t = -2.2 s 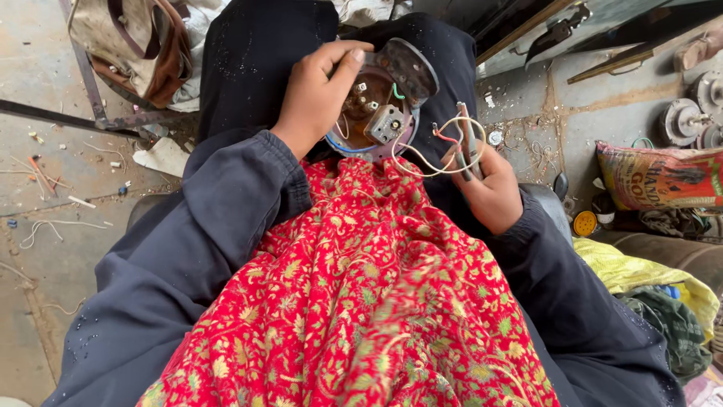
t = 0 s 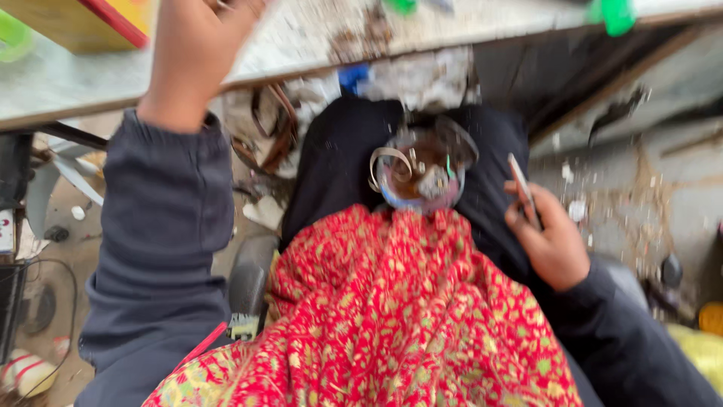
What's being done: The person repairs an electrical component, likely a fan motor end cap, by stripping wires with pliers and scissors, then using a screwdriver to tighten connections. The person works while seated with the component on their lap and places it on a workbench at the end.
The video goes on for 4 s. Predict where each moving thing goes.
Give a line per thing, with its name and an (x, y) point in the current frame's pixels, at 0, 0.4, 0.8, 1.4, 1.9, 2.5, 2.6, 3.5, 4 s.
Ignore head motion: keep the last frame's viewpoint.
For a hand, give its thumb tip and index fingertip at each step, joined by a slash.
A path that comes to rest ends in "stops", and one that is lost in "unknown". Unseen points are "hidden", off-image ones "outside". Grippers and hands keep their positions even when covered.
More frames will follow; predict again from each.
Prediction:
metal pliers: (523, 192) (508, 202) (502, 205) (470, 218) (487, 200) (440, 228) (413, 242) outside outside
left hand: (253, 4)/outside (407, 174)/(413, 131) (372, 141)/(380, 136) (416, 215)/(411, 208) (400, 198)/(389, 191) (415, 198)/(391, 208) (411, 205)/(393, 213) (411, 226)/(384, 236) (421, 212)/(411, 204)
right hand: (510, 214)/(510, 189) (499, 223)/(496, 196) (494, 226)/(491, 201) (474, 247)/(467, 232) (487, 222)/(472, 212) (451, 257)/(438, 239) (428, 267)/(419, 249) outside outside

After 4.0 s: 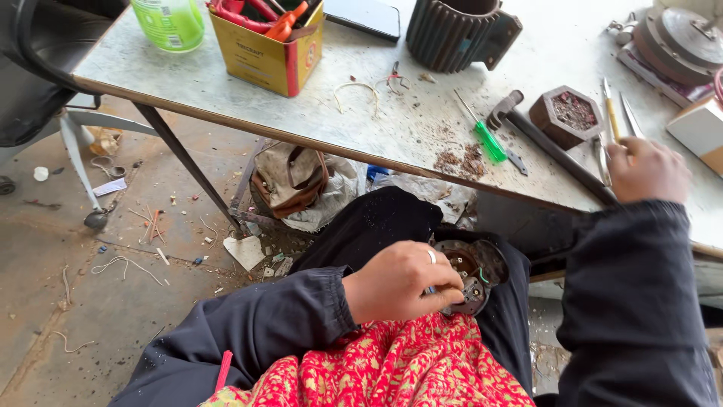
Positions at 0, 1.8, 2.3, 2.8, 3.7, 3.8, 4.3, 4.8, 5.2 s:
round metal end cap with wires: (463, 277) (485, 268) stops
large green-handled screwdriver: hidden outside (477, 223) outside (467, 262) (460, 274) (463, 279) (709, 244) (667, 239)
left hand: (461, 299)/(451, 290) outside (465, 172)/(485, 167) (479, 207)/(490, 184) (471, 202)/(489, 205) (469, 199)/(474, 221) (465, 188)/(484, 192) (449, 193)/(443, 141) (484, 226)/(477, 175)
right hand: (614, 148)/(624, 149) (641, 299)/(656, 279) (543, 317)/(507, 284) (702, 304)/(699, 293) (473, 296)/(457, 295) (456, 292)/(446, 299) (481, 305)/(477, 324) (683, 260)/(676, 262) (660, 256)/(651, 256)

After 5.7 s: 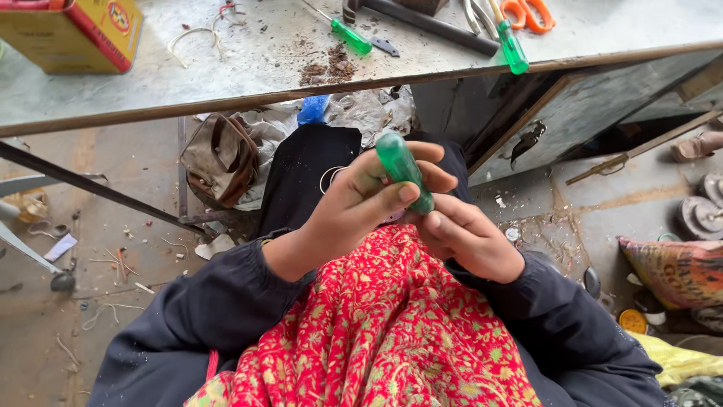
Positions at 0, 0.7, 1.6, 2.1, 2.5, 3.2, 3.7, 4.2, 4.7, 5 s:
round metal end cap with wires: (390, 213) (390, 213) (382, 177) (383, 177) (384, 178) (386, 196) (386, 196) (386, 196) (389, 188) (393, 202)
large green-handled screwdriver: (411, 187) (418, 196) (413, 185) (417, 186) (409, 186) outside (7, 16) hidden hidden hidden
small orange-handled scissors: outside outside outside outside outside outside outside (214, 55) (362, 119) (438, 184)
left hand: (405, 189)/(425, 155) (396, 184)/(432, 150) (415, 201)/(425, 162) (415, 198)/(422, 169) (425, 204)/(405, 175) (62, 43)/outside (14, 8)/outside outside (323, 103)/(338, 96) (425, 187)/(430, 163)
right hand: (431, 216)/(413, 229) (444, 224)/(437, 251) (407, 212)/(402, 200) (404, 213)/(398, 201) (403, 218)/(396, 208) (447, 175)/(443, 158) (460, 166)/(454, 145) (471, 157)/(467, 137) (420, 217)/(410, 185) (418, 214)/(414, 195)

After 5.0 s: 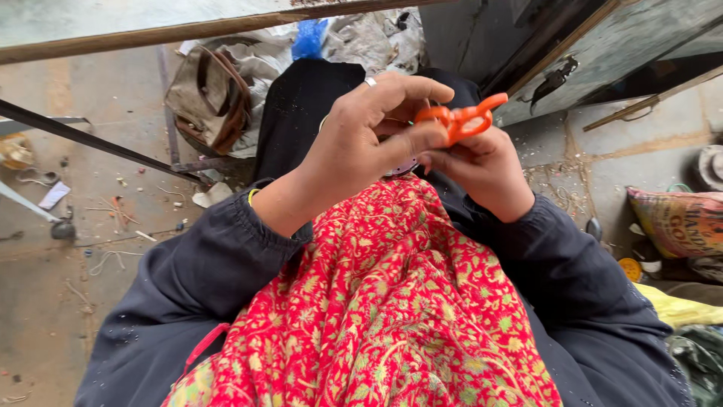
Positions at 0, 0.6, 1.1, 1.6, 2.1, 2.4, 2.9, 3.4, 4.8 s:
round metal end cap with wires: (398, 147) (402, 125) stops
small orange-handled scissors: (452, 122) (432, 120) (435, 126) (424, 135) (410, 144) (408, 147) (419, 145) (438, 170) (436, 144)
left hand: (438, 131)/(447, 99) (418, 133)/(427, 106) (420, 138)/(423, 119) (407, 152)/(411, 129) (399, 160)/(404, 143) (404, 164)/(410, 143) (427, 160)/(439, 143) (462, 164)/(459, 137) (458, 155)/(451, 136)
right hand: (426, 158)/(422, 136) (440, 135)/(431, 124) (434, 145)/(438, 126) (424, 151)/(427, 131) (417, 156)/(417, 141) (413, 157)/(412, 143) (406, 168)/(408, 150) (437, 188)/(434, 166) (462, 159)/(457, 140)

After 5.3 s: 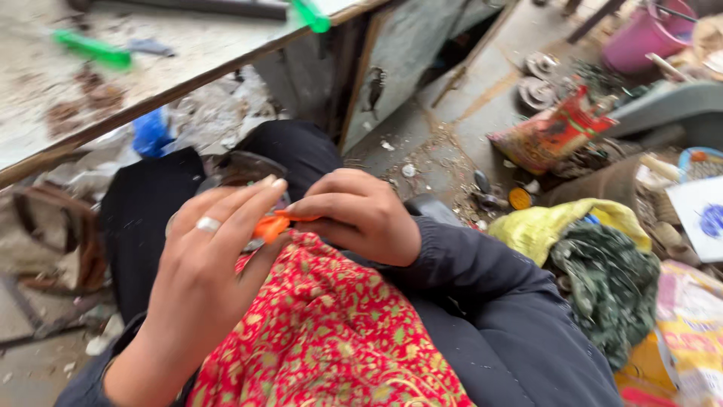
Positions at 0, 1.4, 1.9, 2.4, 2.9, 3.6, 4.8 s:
round metal end cap with wires: (243, 183) (243, 183) (243, 183) (243, 183) (243, 183) (243, 183) (240, 213)
small green-handled screwdriver: (88, 47) (122, 3) (687, 45) (548, 159) (302, 273) (202, 329) (223, 235)
left hand: (278, 246)/(275, 197) (31, 4)/outside unknown
right hand: (307, 233)/(296, 212) (190, 40)/(172, 36) (622, 85)/(616, 58) (435, 163)/(450, 125) (305, 252)/(303, 218) (299, 268)/(295, 230) (268, 226)/(281, 201)

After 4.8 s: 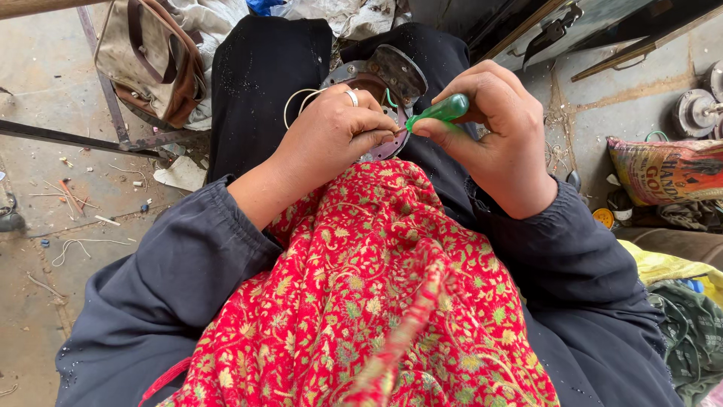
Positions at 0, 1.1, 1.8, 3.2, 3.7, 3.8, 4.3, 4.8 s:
small green-handled screwdriver: (435, 113) (436, 117) (425, 135) (437, 137) (431, 154) (431, 155) (419, 147) (440, 144)
left hand: (389, 139)/(394, 130) (387, 140)/(395, 132) (389, 146)/(394, 137) (414, 151)/(425, 127) (410, 158)/(424, 133) (408, 160)/(423, 135) (412, 159)/(418, 134) (410, 152)/(426, 129)
right hand: (415, 126)/(444, 103) (418, 125)/(447, 105) (413, 141)/(430, 112) (421, 150)/(439, 118) (409, 161)/(432, 143) (410, 164)/(432, 146) (411, 170)/(427, 150) (412, 152)/(438, 137)

